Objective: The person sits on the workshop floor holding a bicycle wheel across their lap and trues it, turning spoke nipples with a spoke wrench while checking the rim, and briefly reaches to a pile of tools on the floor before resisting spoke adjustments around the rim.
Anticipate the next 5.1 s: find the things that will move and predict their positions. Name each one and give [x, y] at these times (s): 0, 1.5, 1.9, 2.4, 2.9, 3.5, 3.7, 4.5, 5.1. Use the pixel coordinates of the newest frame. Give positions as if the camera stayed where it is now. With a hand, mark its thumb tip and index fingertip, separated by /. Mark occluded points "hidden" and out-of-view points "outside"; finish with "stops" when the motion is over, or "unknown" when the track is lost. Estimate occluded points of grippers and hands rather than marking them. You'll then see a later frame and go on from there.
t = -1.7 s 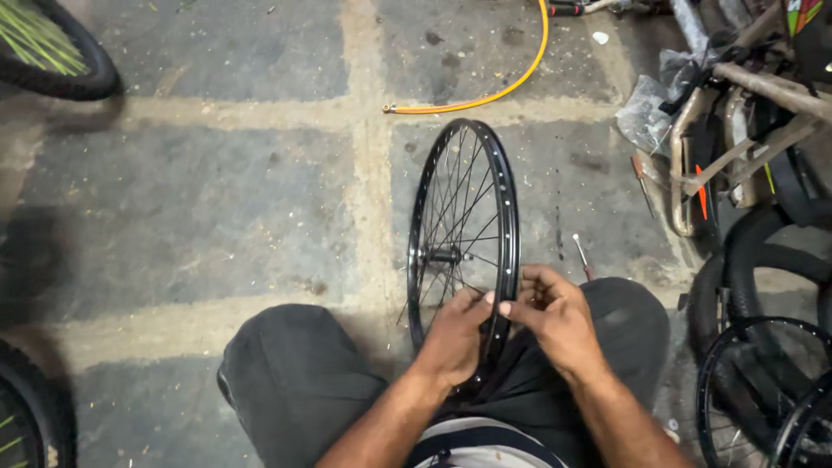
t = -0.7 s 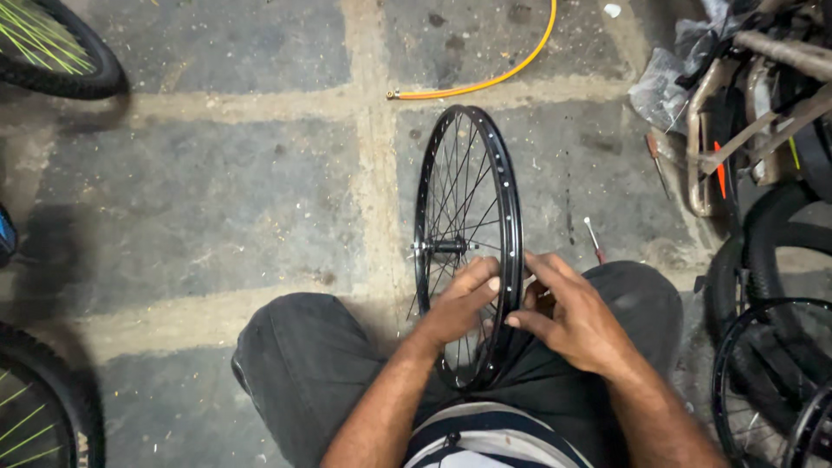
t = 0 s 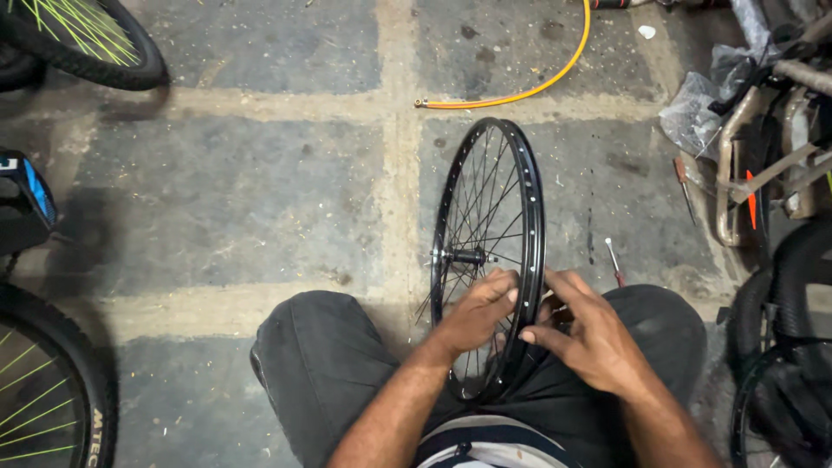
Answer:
black spoked bicycle wheel: [486, 257] [519, 244] [502, 248] [445, 239] [447, 222] [440, 223] [443, 216] [446, 213] [451, 215]
left hand: [520, 295]/[532, 299] [518, 299]/[524, 299] [493, 315]/[499, 302] [413, 296]/[424, 292] [428, 291]/[441, 294] [424, 302]/[440, 299] [433, 298]/[447, 296] [444, 292]/[457, 285] [446, 291]/[458, 290]
right hand: [531, 337]/[541, 269] [574, 306]/[590, 252] [567, 323]/[581, 272] [640, 366]/[648, 367] [597, 326]/[596, 318] [603, 335]/[606, 323] [593, 327]/[588, 314] [587, 322]/[588, 314] [635, 319]/[631, 317]

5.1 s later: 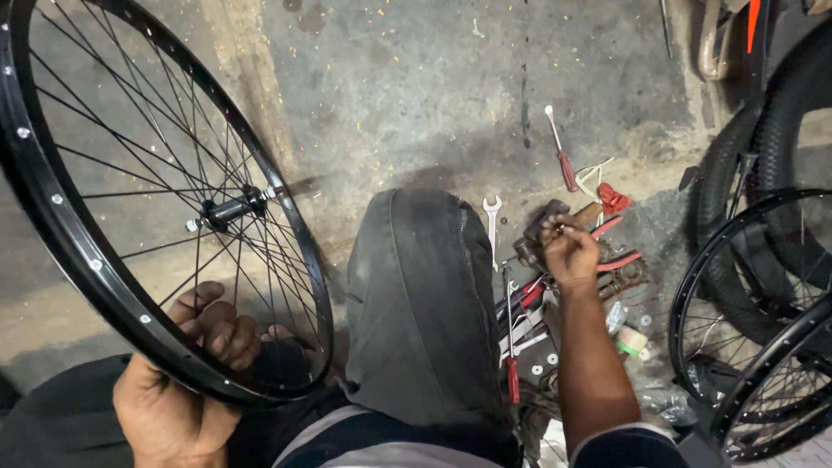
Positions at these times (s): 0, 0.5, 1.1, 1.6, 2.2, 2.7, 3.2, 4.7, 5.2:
black spoked bicycle wheel: [166, 198] [176, 195] [180, 204] [177, 206] [179, 200] [178, 199] [179, 204] stops
left hand: [176, 328]/[217, 305] [173, 320]/[215, 303] [174, 327]/[202, 327] [179, 334]/[216, 311] [181, 330]/[218, 302] [182, 340]/[216, 308] [187, 333]/[213, 321] [199, 334]/[219, 317] [203, 344]/[229, 311]
right hand: [553, 209]/[550, 206] [511, 221]/[513, 217] [509, 216]/[511, 210] [504, 229]/[501, 218] [546, 188]/[550, 181] [531, 193]/[538, 190] [544, 186]/[548, 183] [544, 184]/[541, 174] [530, 181]/[534, 176]

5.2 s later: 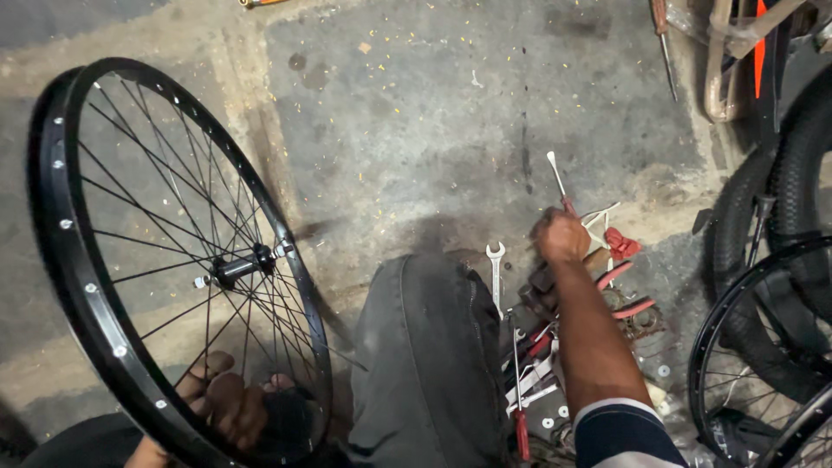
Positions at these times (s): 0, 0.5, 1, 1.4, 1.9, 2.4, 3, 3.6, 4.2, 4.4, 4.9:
black spoked bicycle wheel: [182, 266] [217, 265] [306, 282] [298, 299] [286, 326] [278, 311] [254, 335] [252, 328] [210, 364] [208, 366] [235, 325]
small silver spoke nipple: hidden hidden hidden hidden hidden hidden hidden [387, 418] [261, 467] hidden hidden
left hand: [199, 407]/[228, 367] [229, 378]/[244, 353] [294, 327]/[308, 316] [285, 324]/[303, 314] [260, 339]/[285, 322] [290, 328]/[290, 323] [314, 366]/[317, 352] [313, 376]/[317, 357] [297, 378]/[304, 350] [290, 382]/[298, 357] [295, 344]/[308, 321]
right hand: [542, 220]/[545, 215] [493, 304]/[500, 300] outside outside outside outside [459, 424]/[450, 415] [401, 428]/[390, 410] outside/[261, 458] [268, 462]/[265, 448] [293, 376]/[301, 349]

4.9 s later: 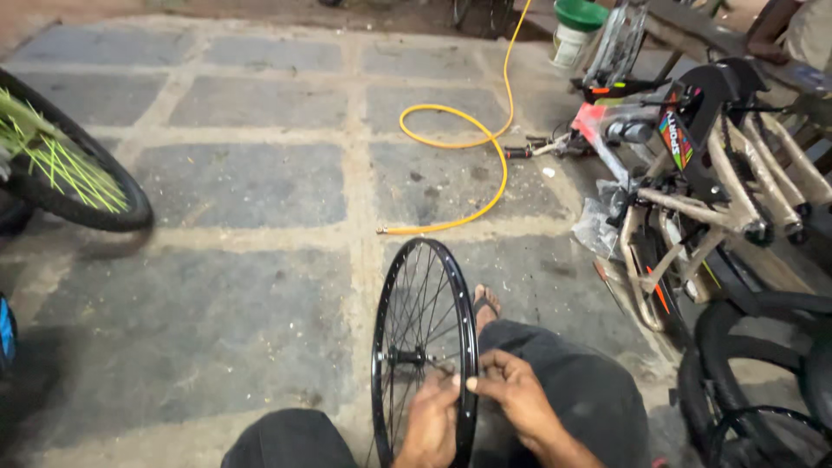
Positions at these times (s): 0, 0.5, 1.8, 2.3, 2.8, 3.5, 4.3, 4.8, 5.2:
black spoked bicycle wheel: [424, 358] [422, 357] [423, 360] [419, 343] [426, 342] [421, 321] [423, 319] [424, 322] [415, 323]
left hand: [455, 381]/[461, 370] [448, 382]/[451, 372] [461, 377]/[462, 364] [469, 381]/[468, 366] [485, 389]/[486, 377] [403, 379]/[391, 377] [427, 356]/[434, 364] [444, 370]/[434, 361] [462, 380]/[469, 374]
right hand: [469, 383]/[470, 371] [461, 385]/[465, 370] [463, 327]/[464, 328] [450, 318]/[458, 311] [458, 325]/[463, 320] [438, 290]/[448, 291] [449, 283]/[456, 281] [454, 284]/[466, 287] [455, 270]/[463, 292]

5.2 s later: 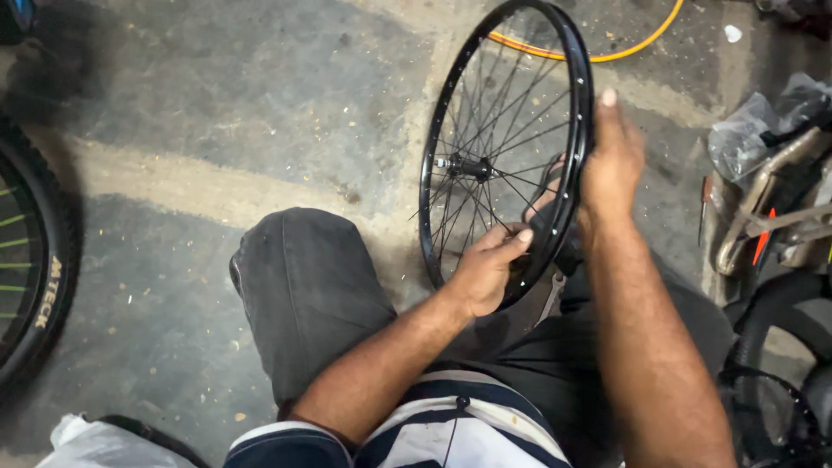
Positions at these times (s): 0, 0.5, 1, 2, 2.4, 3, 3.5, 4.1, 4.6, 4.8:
black spoked bicycle wheel: [504, 156] [501, 175] [501, 177] [503, 178] [510, 205] [500, 207] stops
small silver spoke nipple: hidden [560, 279] [547, 269] hidden hidden hidden hidden hidden hidden hidden
left hand: [524, 236]/[532, 233] [524, 241]/[528, 237] [521, 239]/[526, 236] [520, 239]/[525, 238] [525, 245]/[524, 244] [526, 255]/[530, 252] [529, 247]/[529, 254] stops
right hand: [593, 111]/[585, 144] [561, 293]/[561, 285] [553, 278]/[553, 269] [538, 259]/[554, 248] [546, 261]/[561, 234] [536, 286]/[563, 228] [535, 288]/[564, 226] [533, 284]/[558, 220] stops

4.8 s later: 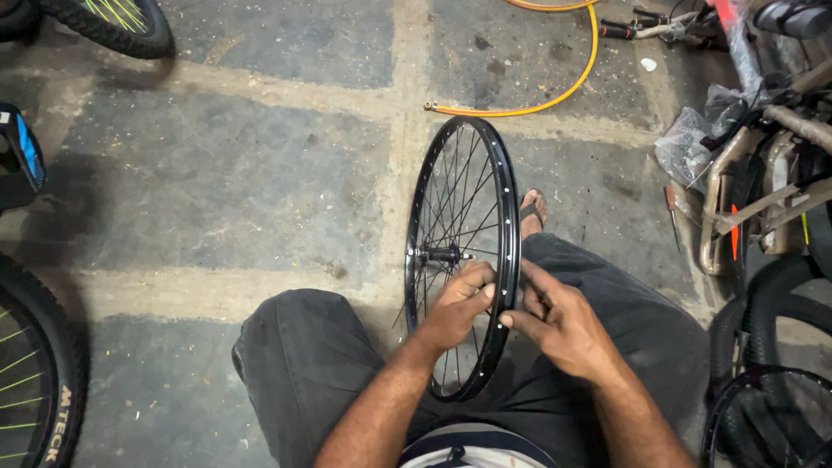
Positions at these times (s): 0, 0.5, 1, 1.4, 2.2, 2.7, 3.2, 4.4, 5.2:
black spoked bicycle wheel: [462, 257] [467, 245] [468, 238] [470, 238] [471, 237] [470, 238] [465, 241] [463, 238] [473, 238]
left hand: [498, 289]/[504, 292] [485, 281]/[486, 281] [501, 288]/[507, 285] [497, 291]/[501, 282] [498, 290]/[502, 281] [498, 290]/[501, 283] [492, 287]/[497, 273] [494, 284]/[496, 270] [509, 290]/[511, 277]
right hand: [508, 320]/[518, 259] [518, 285]/[533, 241] [547, 327]/[541, 315] [540, 337]/[535, 325] [543, 327]/[536, 316] [515, 313]/[518, 302] [506, 304]/[523, 302] [521, 312]/[520, 319] [523, 254]/[540, 249]

